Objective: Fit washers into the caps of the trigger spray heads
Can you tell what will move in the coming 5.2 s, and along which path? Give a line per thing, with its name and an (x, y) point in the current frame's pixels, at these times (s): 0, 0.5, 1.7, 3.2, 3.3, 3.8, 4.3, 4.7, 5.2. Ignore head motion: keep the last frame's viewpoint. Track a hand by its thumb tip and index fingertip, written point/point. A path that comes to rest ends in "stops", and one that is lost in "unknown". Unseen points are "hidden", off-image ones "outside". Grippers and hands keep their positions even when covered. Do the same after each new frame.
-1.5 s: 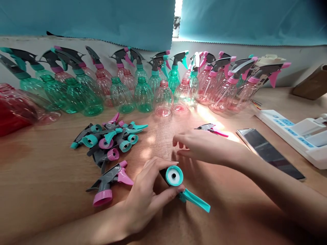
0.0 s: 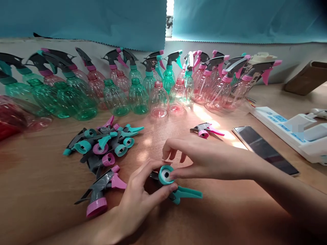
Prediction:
teal and gray trigger spray head: (170, 182) (175, 191) (171, 184) (172, 189) (172, 189) (173, 193) stops
white ring washer: (167, 175) (172, 184) (168, 176) (170, 178) (170, 178) (172, 183) stops
left hand: (174, 185)/(170, 169) (181, 197)/(179, 173) (170, 186)/(173, 163) (178, 190)/(177, 171) (178, 191)/(177, 171) (180, 197)/(178, 173) (178, 195)/(179, 170) (176, 194)/(179, 170) (178, 197)/(181, 166)
right hand: (172, 177)/(168, 164) (177, 187)/(161, 168) (172, 187)/(154, 169) (171, 188)/(155, 165) (169, 187)/(154, 166) (175, 181)/(157, 164) (171, 191)/(154, 165) (171, 196)/(155, 172) (171, 192)/(156, 167)

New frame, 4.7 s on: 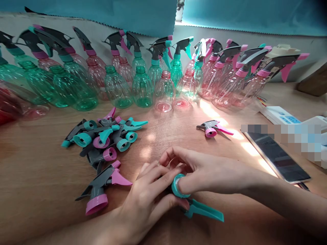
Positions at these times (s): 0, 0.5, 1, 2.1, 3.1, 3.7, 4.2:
teal and gray trigger spray head: (183, 195) (181, 195) (185, 199) (182, 207) (183, 207) (181, 193) (179, 191)
white ring washer: (180, 185) (179, 185) (181, 188) hidden (186, 182) (186, 175) (176, 185)
left hand: (186, 198)/(188, 171) (187, 200)/(190, 167) (187, 199)/(186, 178) (187, 197)/(181, 183) (186, 199)/(184, 178) (184, 199)/(181, 175) (180, 196)/(173, 178)
right hand: (181, 200)/(161, 171) (180, 195)/(163, 166) (185, 205)/(164, 175) (181, 189)/(162, 168) (184, 182)/(171, 165) (184, 175)/(181, 164) (179, 179)/(184, 176)

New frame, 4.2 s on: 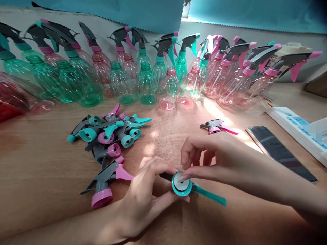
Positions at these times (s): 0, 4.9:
teal and gray trigger spray head: (184, 187) (182, 216)
white ring washer: (181, 181) (186, 193)
left hand: (184, 192)/(178, 174) (188, 208)/(185, 192)
right hand: (184, 175)/(189, 172) (195, 195)/(196, 199)

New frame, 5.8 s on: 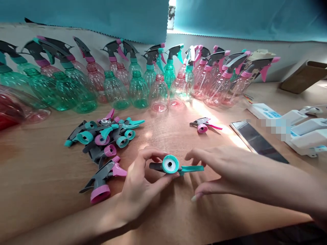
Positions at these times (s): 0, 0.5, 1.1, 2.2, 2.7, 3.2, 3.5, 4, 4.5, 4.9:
teal and gray trigger spray head: (174, 167) (204, 169) (222, 143) (215, 139) stops
pink and gray trigger spray head: (103, 178) (103, 178) (103, 178) hidden (142, 161) (154, 159) (153, 157) (152, 156) stops
white ring washer: (170, 164) (199, 170) hidden hidden hidden hidden hidden hidden hidden hidden
white ring washer: hidden hidden hidden hidden (137, 163) (151, 158) hidden hidden hidden hidden
left hand: (173, 174)/(163, 157) (198, 182)/(199, 157) (190, 173)/(190, 153) unknown

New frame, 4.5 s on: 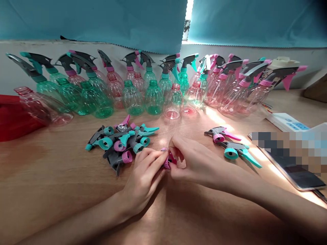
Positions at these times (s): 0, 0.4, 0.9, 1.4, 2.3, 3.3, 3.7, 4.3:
white ring washer: hidden hidden (175, 160) (175, 160) (179, 160) (184, 162) (181, 168) (168, 164)
left hand: (163, 167)/(173, 153) (166, 168)/(173, 154) (166, 168)/(173, 153) (165, 167)/(173, 152) (163, 170)/(169, 158) (164, 167)/(166, 156) (168, 169)/(171, 156) (166, 169)/(170, 159)
right hand: (174, 166)/(179, 162) (177, 163)/(175, 160) (178, 156)/(177, 151) (175, 156)/(180, 158) (182, 162)/(183, 164) (186, 162)/(181, 162) (184, 172)/(184, 166) (176, 165)/(171, 166)

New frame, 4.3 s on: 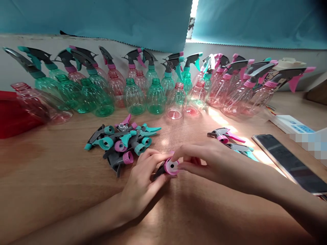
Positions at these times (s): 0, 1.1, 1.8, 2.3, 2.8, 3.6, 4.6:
teal and gray trigger spray head: (240, 148) (240, 148) (240, 148) (240, 148) (240, 148) (240, 148) (231, 149)
pink and gray trigger spray head: (168, 167) (168, 168) (167, 168) (167, 166) (176, 165) (253, 147) (245, 145)
white ring washer: (172, 166) (172, 167) (171, 167) (170, 165) (179, 164) (256, 148) hidden
left hand: (168, 171)/(173, 161) (167, 171)/(176, 159) (169, 171)/(175, 160) (168, 171)/(176, 156) (179, 170)/(183, 157) (249, 153)/(250, 142) (222, 145)/(225, 134)
right hand: (181, 167)/(175, 168) (184, 170)/(182, 171) (175, 170)/(174, 166) (178, 166)/(172, 169) (225, 142)/(213, 136) (263, 122)/(244, 114) (234, 156)/(228, 138)

